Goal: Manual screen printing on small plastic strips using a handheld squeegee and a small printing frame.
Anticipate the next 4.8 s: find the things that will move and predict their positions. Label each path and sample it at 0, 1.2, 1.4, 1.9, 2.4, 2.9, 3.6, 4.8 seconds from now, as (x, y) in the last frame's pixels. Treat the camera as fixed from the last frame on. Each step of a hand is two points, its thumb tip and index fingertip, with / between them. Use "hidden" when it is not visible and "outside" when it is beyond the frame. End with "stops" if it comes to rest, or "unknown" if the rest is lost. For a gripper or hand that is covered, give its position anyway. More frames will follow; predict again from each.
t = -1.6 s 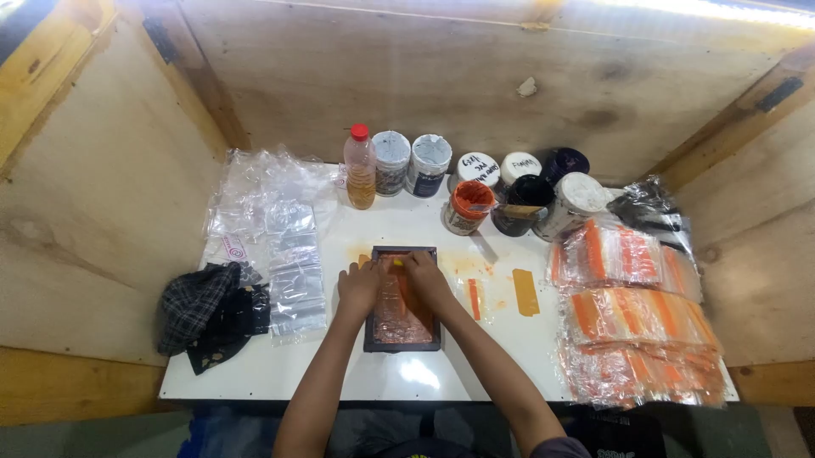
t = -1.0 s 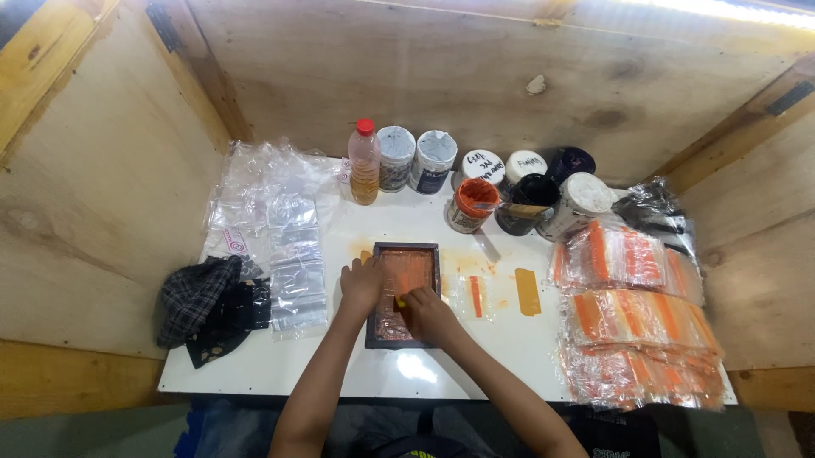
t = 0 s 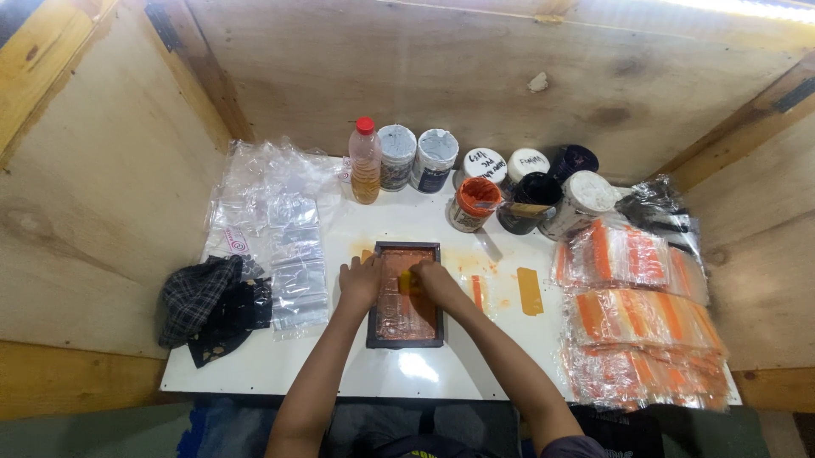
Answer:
small yellow squeegee: (407, 281) (409, 318) (416, 283) (408, 268) (409, 315) (401, 254) (402, 310) (413, 312)
right hand: (416, 288)/(409, 276) (407, 327)/(408, 316) (424, 287)/(420, 281) (414, 276)/(408, 267) (417, 323)/(413, 316) (408, 258)/(402, 252) (406, 326)/(403, 312) (417, 321)/(416, 316)

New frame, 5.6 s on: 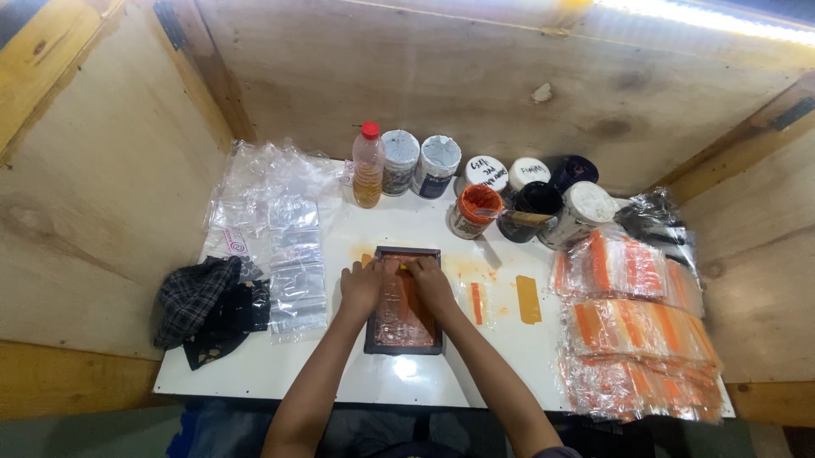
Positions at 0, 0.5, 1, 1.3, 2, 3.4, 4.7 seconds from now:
small yellow squeegee: (404, 267) (405, 318) (397, 258) (395, 281) (414, 280) (406, 258) (412, 271)
right hand: (413, 272)/(406, 266) (411, 327)/(406, 316) (404, 263)/(399, 257) (399, 291)/(394, 282) (418, 287)/(412, 283) (412, 263)/(407, 257) (417, 274)/(413, 268)

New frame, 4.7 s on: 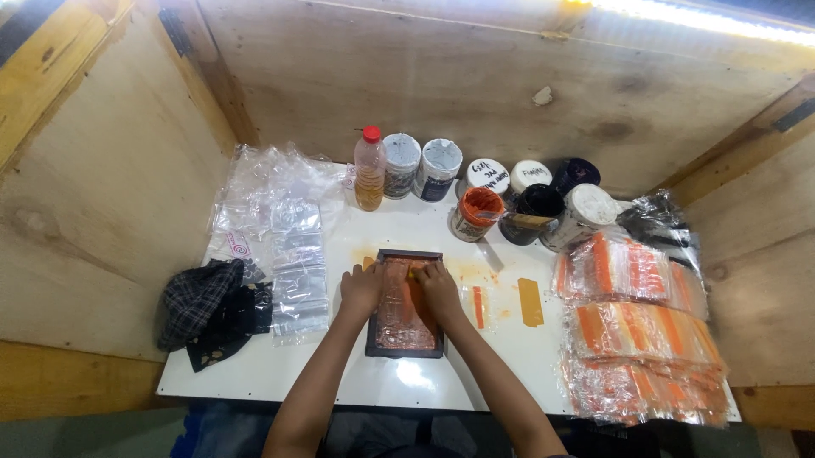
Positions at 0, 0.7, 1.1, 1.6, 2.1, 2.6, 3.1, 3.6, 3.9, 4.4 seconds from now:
small yellow squeegee: (413, 274) (411, 312) (403, 264) (401, 312) (404, 278) (391, 296) (405, 299) (399, 265) (400, 308) (407, 275)
right hand: (417, 276)/(414, 270) (413, 320)/(412, 311) (408, 270)/(404, 264) (409, 331)/(403, 311) (410, 285)/(404, 274) (394, 314)/(389, 299) (399, 307)/(396, 308) (410, 274)/(402, 268) (404, 317)/(398, 308) (414, 278)/(411, 273)

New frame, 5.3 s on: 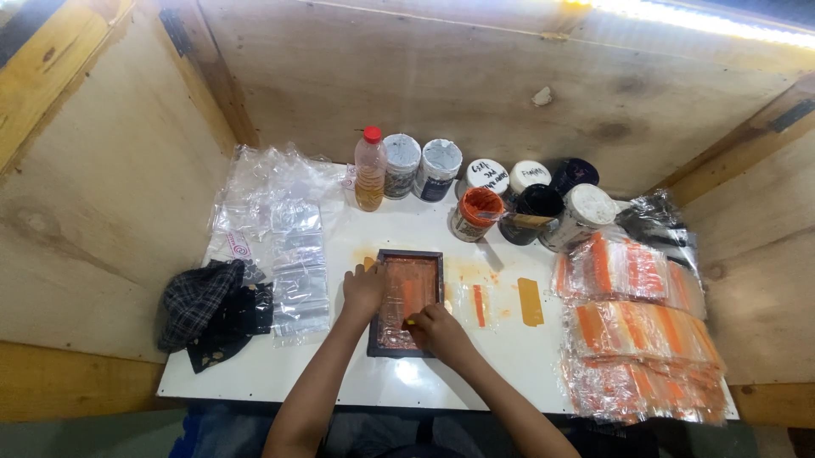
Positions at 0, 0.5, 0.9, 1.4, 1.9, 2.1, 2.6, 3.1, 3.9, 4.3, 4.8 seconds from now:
small yellow squeegee: (409, 323) (405, 262) (403, 290) (407, 312) (393, 263) (392, 278) (402, 312) (400, 264) (412, 310) (412, 265) (407, 322)
right hand: (414, 330)/(410, 323) (415, 266)/(406, 259) (405, 296)/(401, 290) (406, 321)/(403, 314) (400, 266)/(395, 262) (400, 283)/(394, 278) (400, 322)/(398, 316) (410, 267)/(403, 263) (410, 319)/(408, 312) (418, 271)/(412, 264) (413, 330)/(410, 321)

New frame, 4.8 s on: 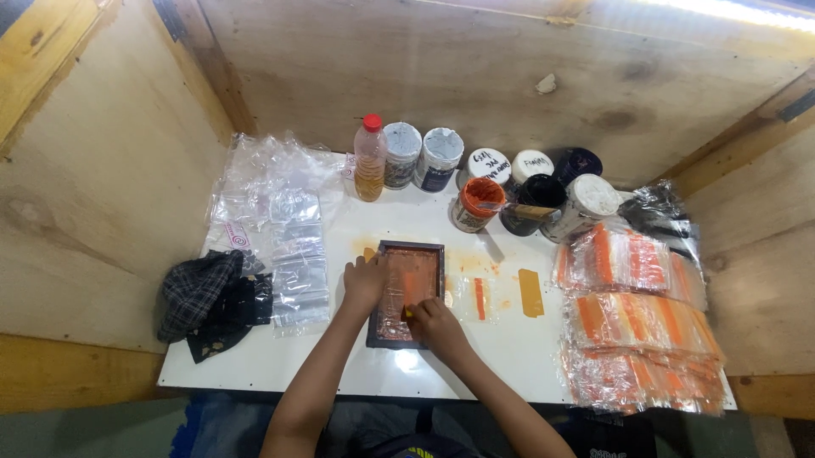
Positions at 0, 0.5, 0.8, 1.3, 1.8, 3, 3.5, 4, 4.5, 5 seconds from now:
small yellow squeegee: (407, 313) (405, 261) (397, 263) (401, 317) (402, 256) (397, 254) (395, 300) (412, 276) (404, 264) (407, 315)
left hand: (375, 282)/(384, 266) (370, 290)/(379, 265) (372, 291)/(381, 260) (374, 289)/(381, 264) (377, 293)/(382, 269) (370, 298)/(379, 265) (369, 298)/(378, 265) (365, 296)/(376, 258) (367, 299)/(377, 263) (366, 304)/(378, 264)
right hand: (413, 321)/(410, 312) (409, 267)/(405, 261) (404, 268)/(401, 264) (405, 328)/(402, 314) (412, 260)/(402, 253) (405, 259)/(397, 254) (397, 311)/(390, 299) (421, 281)/(414, 273) (411, 269)/(405, 264) (407, 323)/(406, 314)

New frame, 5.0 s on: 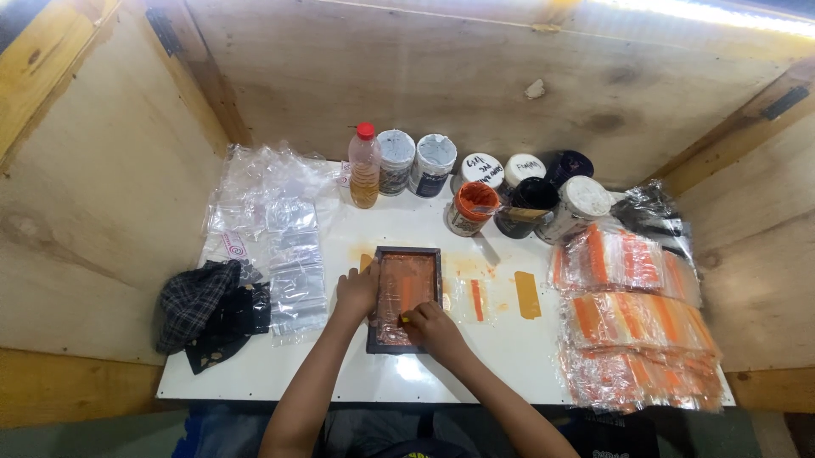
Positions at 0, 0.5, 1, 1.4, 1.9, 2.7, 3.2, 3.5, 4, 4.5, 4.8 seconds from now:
small yellow squeegee: (405, 319) (415, 260) (414, 296) (412, 306) (402, 264) (404, 292) (396, 265) (397, 302) (413, 272) (406, 284) (405, 320)
right hand: (406, 327)/(404, 319) (417, 262)/(415, 257) (417, 301)/(415, 295) (408, 316)/(408, 309) (408, 270)/(402, 263) (408, 301)/(406, 293) (397, 270)/(396, 264) (396, 311)/(393, 302) (422, 279)/(417, 271) (413, 291)/(408, 283) (411, 330)/(409, 319)

